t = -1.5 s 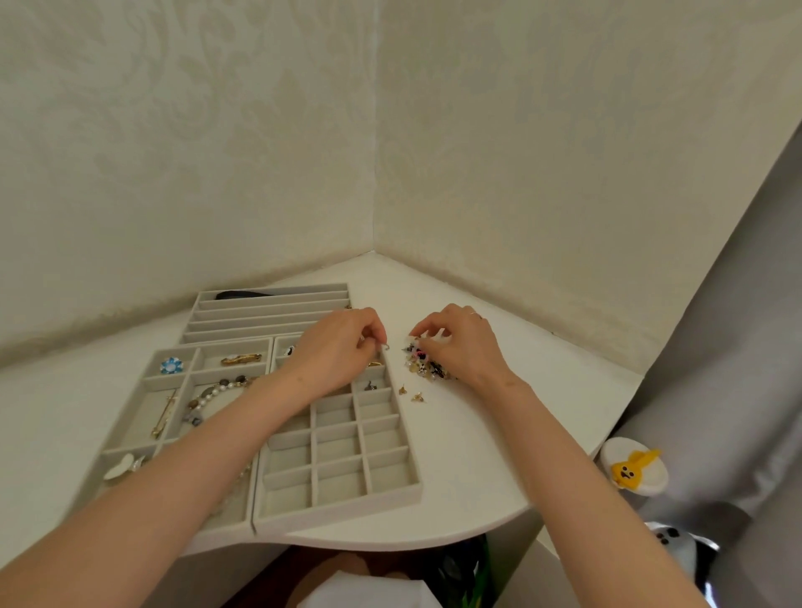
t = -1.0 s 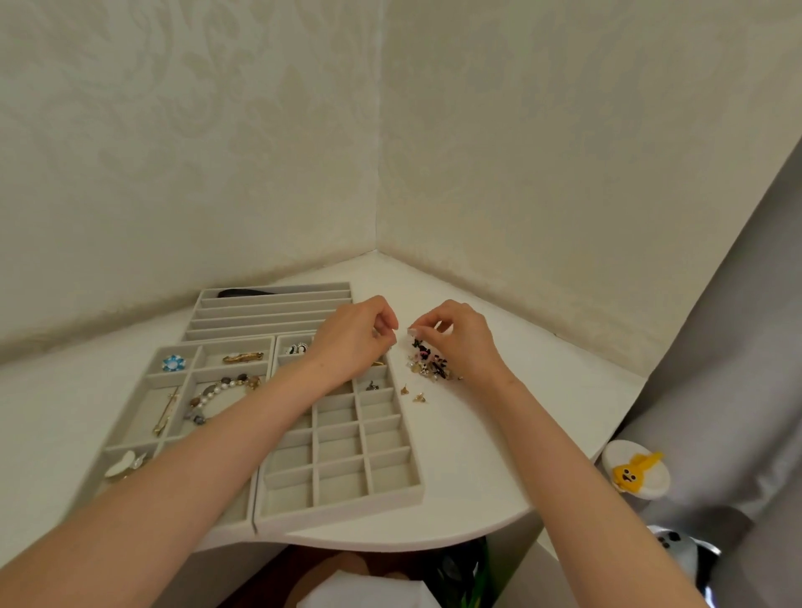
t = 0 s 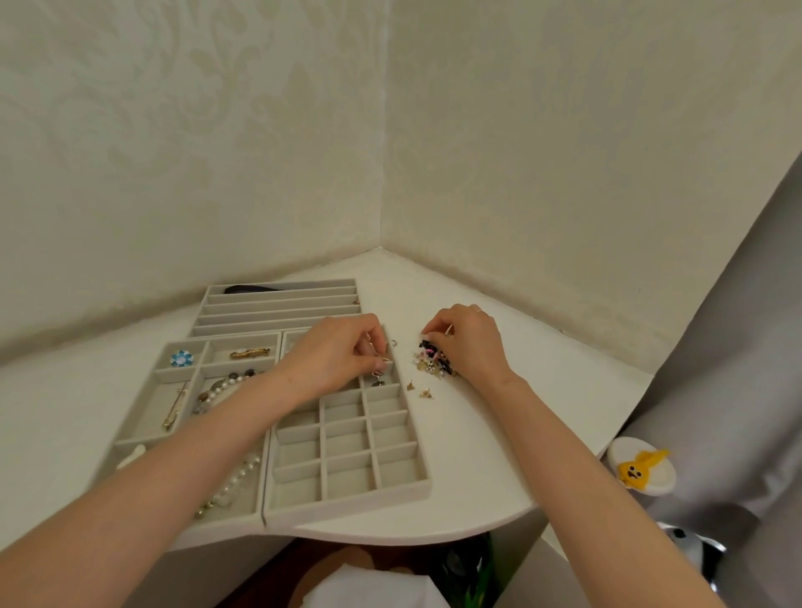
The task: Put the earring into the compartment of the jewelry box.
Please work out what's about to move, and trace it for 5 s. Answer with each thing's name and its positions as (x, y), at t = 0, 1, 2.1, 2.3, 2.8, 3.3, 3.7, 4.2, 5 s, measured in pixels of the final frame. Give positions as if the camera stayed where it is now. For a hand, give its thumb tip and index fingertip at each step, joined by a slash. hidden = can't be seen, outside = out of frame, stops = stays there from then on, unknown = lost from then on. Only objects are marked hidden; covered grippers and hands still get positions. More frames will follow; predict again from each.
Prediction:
black bow earring: (426, 345) (398, 334) (373, 379) (372, 378) (379, 380) (367, 370) (346, 383) stops
left hand: (388, 365)/(386, 355) (407, 344)/(398, 332) (369, 360)/(385, 366) (370, 358)/(387, 360) (378, 356)/(378, 360) (366, 351)/(367, 355) (351, 370)/(345, 374) (352, 382)/(349, 372) (383, 331)/(380, 336)
right hand: (427, 332)/(424, 335) (419, 326)/(413, 321) (439, 358)/(434, 354) (437, 359)/(433, 355) (440, 358)/(432, 354) (447, 355)/(433, 354) (454, 352)/(433, 348) (455, 337)/(440, 332) (451, 360)/(450, 354)

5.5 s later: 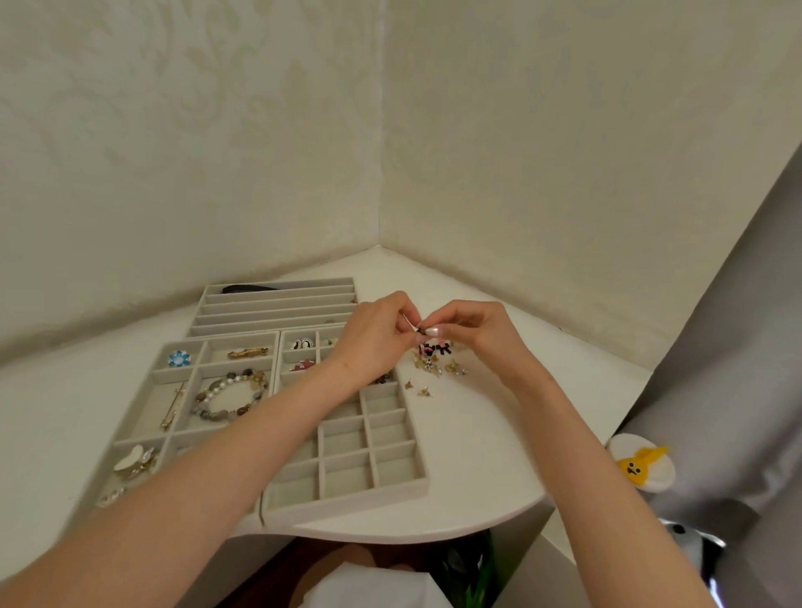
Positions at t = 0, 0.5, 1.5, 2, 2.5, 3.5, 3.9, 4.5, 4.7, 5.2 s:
black bow earring: (421, 331) (344, 354) (335, 372) (331, 381) stops
pink and black earring: (440, 347) (438, 347) (406, 331) (345, 328) (319, 355) (313, 356) (309, 389) hidden hidden hidden
pink and black earring: (427, 350) (427, 350) (427, 350) hidden hidden (407, 349) (410, 333) (401, 333) (395, 332) (300, 388)
left hand: (428, 334)/(420, 321) (355, 343)/(355, 337) (416, 339)/(406, 328) (355, 332)/(346, 332) (330, 346)/(324, 343) (322, 342)/(316, 344) (325, 382)/(318, 378) (408, 340)/(394, 319) (401, 342)/(388, 335) (319, 383)/(314, 376)
right hand: (429, 332)/(424, 326) (434, 343)/(437, 343) (425, 325)/(418, 318) (422, 350)/(413, 350) (423, 342)/(423, 344) (411, 354)/(411, 350) (412, 342)/(417, 334) (401, 346)/(403, 332) (401, 339)/(400, 330) (422, 318)/(421, 326)

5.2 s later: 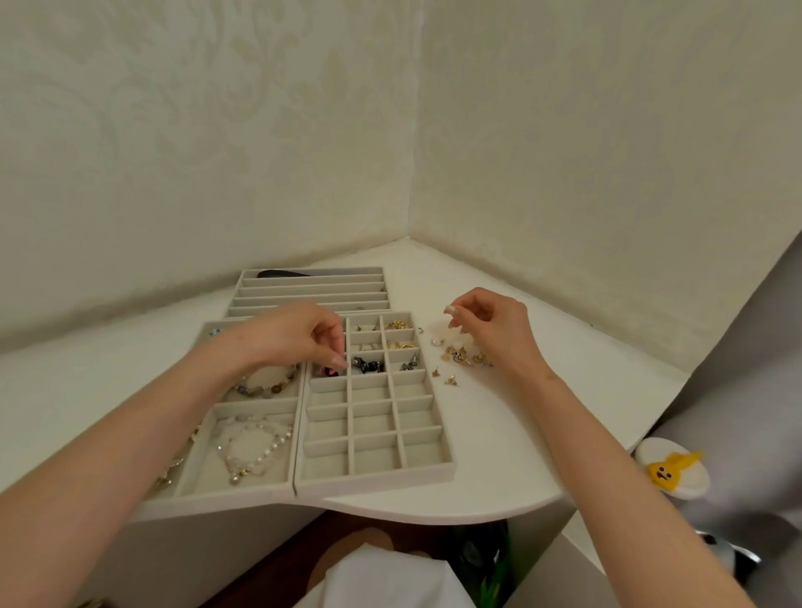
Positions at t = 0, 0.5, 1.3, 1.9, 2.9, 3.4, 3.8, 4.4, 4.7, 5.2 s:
small gold earring: hidden hidden (446, 345) (477, 339) (430, 339) (406, 390) stops
white and gold charm earring: hidden hidden (479, 338) (498, 336) (504, 324) (471, 328) (426, 374) (413, 381) stops
left hand: (349, 366)/(344, 359) (390, 313)/(386, 312) (449, 342)/(446, 329) (488, 344)/(480, 328) (437, 350)/(438, 332) (416, 393)/(418, 384) (388, 336)/(404, 337) (387, 331)/(403, 336) (415, 373)/(421, 365) (417, 381)/(417, 375)
right hand: (451, 308)/(449, 316) (463, 304)/(462, 311) (518, 320)/(505, 310) (502, 347)/(500, 333) (512, 332)/(497, 318) (478, 337)/(464, 320) (426, 373)/(410, 354) (466, 352)/(448, 336) (459, 361)/(446, 352) (463, 358)/(448, 353)

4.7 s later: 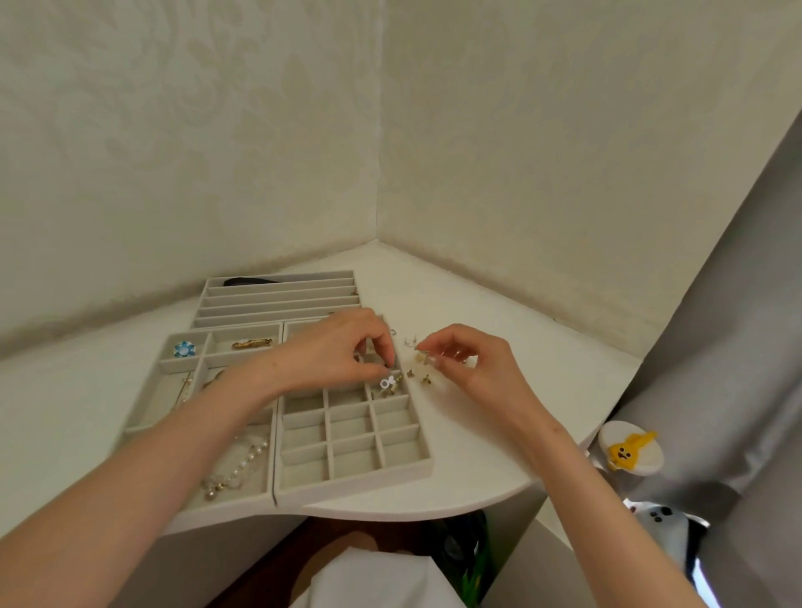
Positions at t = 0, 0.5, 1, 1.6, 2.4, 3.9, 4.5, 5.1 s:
white and gold charm earring: (388, 382) (390, 381) (394, 363) (429, 336) (436, 325) (387, 390) (393, 388) (393, 388)
small silver hoop: (393, 331) (393, 331) (393, 331) (393, 331) (393, 331) (393, 331) (394, 332) (424, 337)
left hand: (390, 374)/(396, 366) (392, 382)/(393, 376) (388, 363)/(390, 363) (425, 330)/(423, 328) (426, 330)/(425, 327) (403, 384)/(400, 381) (378, 315)/(402, 323) (411, 314)/(430, 316)
right hand: (432, 360)/(419, 352) (436, 358)/(421, 353) (418, 361)/(405, 356) (424, 343)/(428, 330) (429, 343)/(431, 319) (518, 335)/(502, 312) (514, 361)/(492, 339) (504, 343)/(490, 323)

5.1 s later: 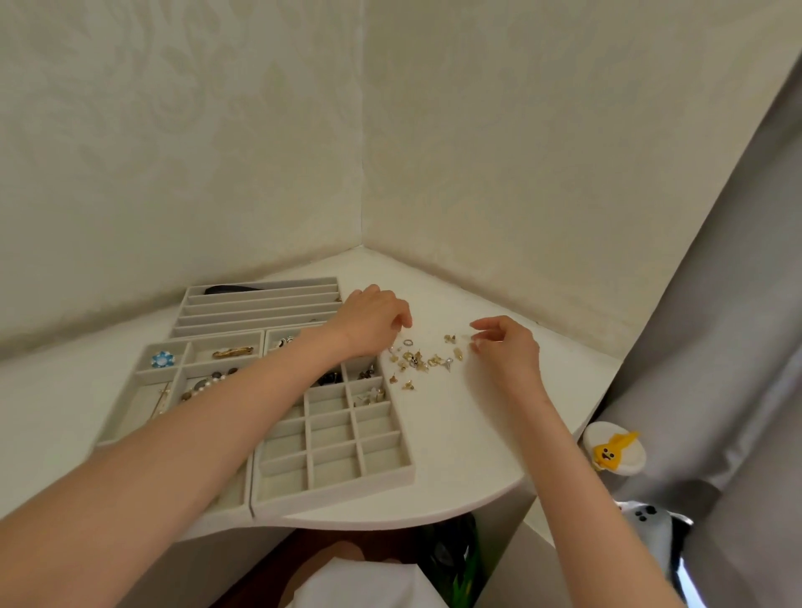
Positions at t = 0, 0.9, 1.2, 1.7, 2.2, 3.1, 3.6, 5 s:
pearl earring: (395, 349) (401, 342) (401, 328) (381, 342) (344, 377) (335, 405) stops
pearl earring: hidden (420, 359) (420, 360) (426, 355) (439, 340) (428, 333) (332, 400) (326, 408)
left hand: (394, 319)/(414, 321) (408, 338)/(404, 330) (404, 330)/(408, 324) (385, 336)/(387, 340) (348, 377)/(350, 375) (340, 353)/(339, 357) (327, 323)/(330, 320) (419, 346)/(418, 339)
right hand: (487, 347)/(474, 327) (418, 363)/(417, 351) (415, 370)/(423, 352) (421, 355)/(426, 356) (435, 335)/(438, 342) (423, 331)/(428, 340) (317, 389)/(325, 386) (460, 339)/(441, 331)

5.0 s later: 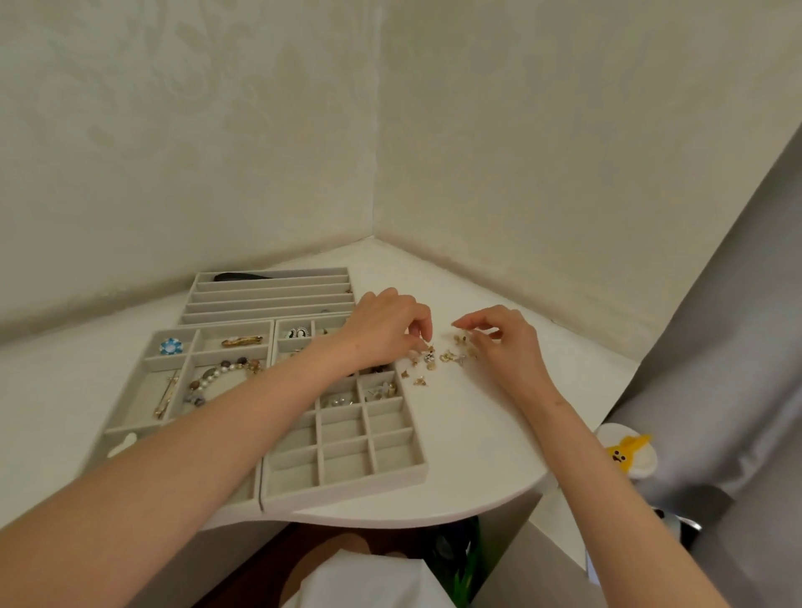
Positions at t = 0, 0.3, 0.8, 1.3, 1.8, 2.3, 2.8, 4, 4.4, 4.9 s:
round gold earring: hidden hidden (420, 346) (421, 344) (423, 327) (401, 325) (325, 366) (296, 404) (296, 404) hidden
round gold earring: (446, 357) (446, 357) (446, 357) (448, 355) (454, 331) (456, 335) (431, 336) (307, 403) (307, 403) hidden
left hand: (432, 341)/(431, 334) (423, 340)/(427, 341) (416, 318)/(427, 325) (426, 332)/(426, 332) (428, 320)/(426, 320) (402, 312)/(396, 315) (338, 356)/(336, 357) (343, 336)/(347, 334) (396, 342)/(398, 338) (439, 348)/(429, 340)
right hand: (474, 335)/(454, 327) (489, 337)/(461, 327) (444, 353)/(445, 342) (445, 352)/(450, 348) (456, 332)/(462, 328) (463, 340)/(466, 335) (438, 340)/(424, 331) (401, 333)/(391, 319) (484, 337)/(468, 323) (480, 334)/(473, 333)

